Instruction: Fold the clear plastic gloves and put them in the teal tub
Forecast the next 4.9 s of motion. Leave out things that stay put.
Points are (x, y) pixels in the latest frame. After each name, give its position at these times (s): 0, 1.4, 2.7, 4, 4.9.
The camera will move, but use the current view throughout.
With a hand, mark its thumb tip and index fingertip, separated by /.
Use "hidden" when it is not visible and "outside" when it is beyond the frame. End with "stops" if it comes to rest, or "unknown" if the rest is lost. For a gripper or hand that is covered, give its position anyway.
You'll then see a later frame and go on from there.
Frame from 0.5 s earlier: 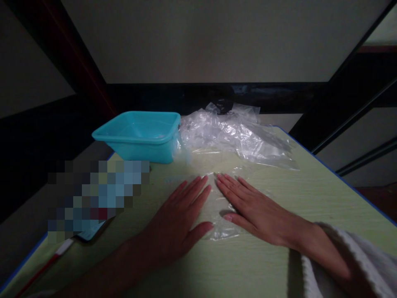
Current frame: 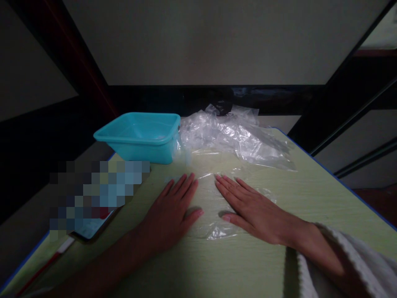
left hand: (200, 209)/(198, 182) (205, 224)/(201, 189) (210, 218)/(211, 187) (208, 233)/(211, 202) (207, 230)/(210, 209)

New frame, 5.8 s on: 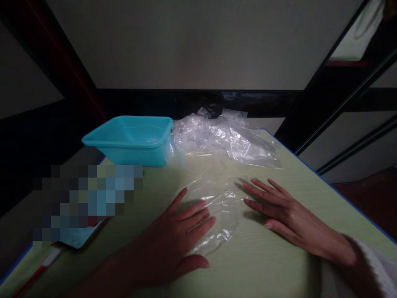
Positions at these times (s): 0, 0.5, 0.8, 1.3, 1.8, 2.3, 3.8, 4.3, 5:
clear plastic glove: (214, 214) (217, 229) (220, 232) (218, 232) (218, 232) (218, 232) (215, 228) stops
left hand: (212, 267)/(218, 223) (217, 284)/(232, 256) (221, 295)/(238, 267) (188, 204)/(191, 185) (187, 201)/(189, 183) (185, 200)/(189, 181) (178, 223)/(187, 236) (179, 224)/(186, 238) (184, 226)/(188, 237)
right hand: (259, 226)/(240, 202) (245, 216)/(232, 192) (239, 213)/(226, 189) (238, 205)/(227, 187) unknown

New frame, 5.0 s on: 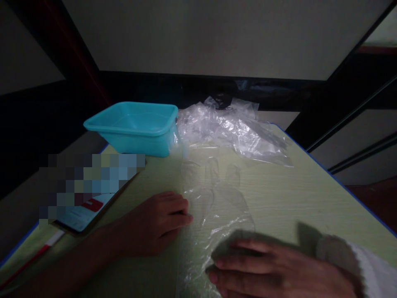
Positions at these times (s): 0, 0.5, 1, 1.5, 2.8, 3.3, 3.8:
clear plastic glove: (216, 221) (216, 221) (216, 224) (217, 226) (218, 227) (220, 231) (222, 214)
left hand: (184, 218)/(188, 229) (178, 227)/(196, 224) (193, 241)/(197, 222) (193, 237)/(200, 235) (198, 237)/(201, 236) (198, 238)/(203, 242) (193, 221)/(187, 239)
right hand: outside/(216, 293) (259, 287)/(231, 263) (282, 270)/(241, 238) (257, 283)/(233, 270) (273, 242)/(250, 234) (269, 240)/(250, 237) (257, 224)/(251, 231)

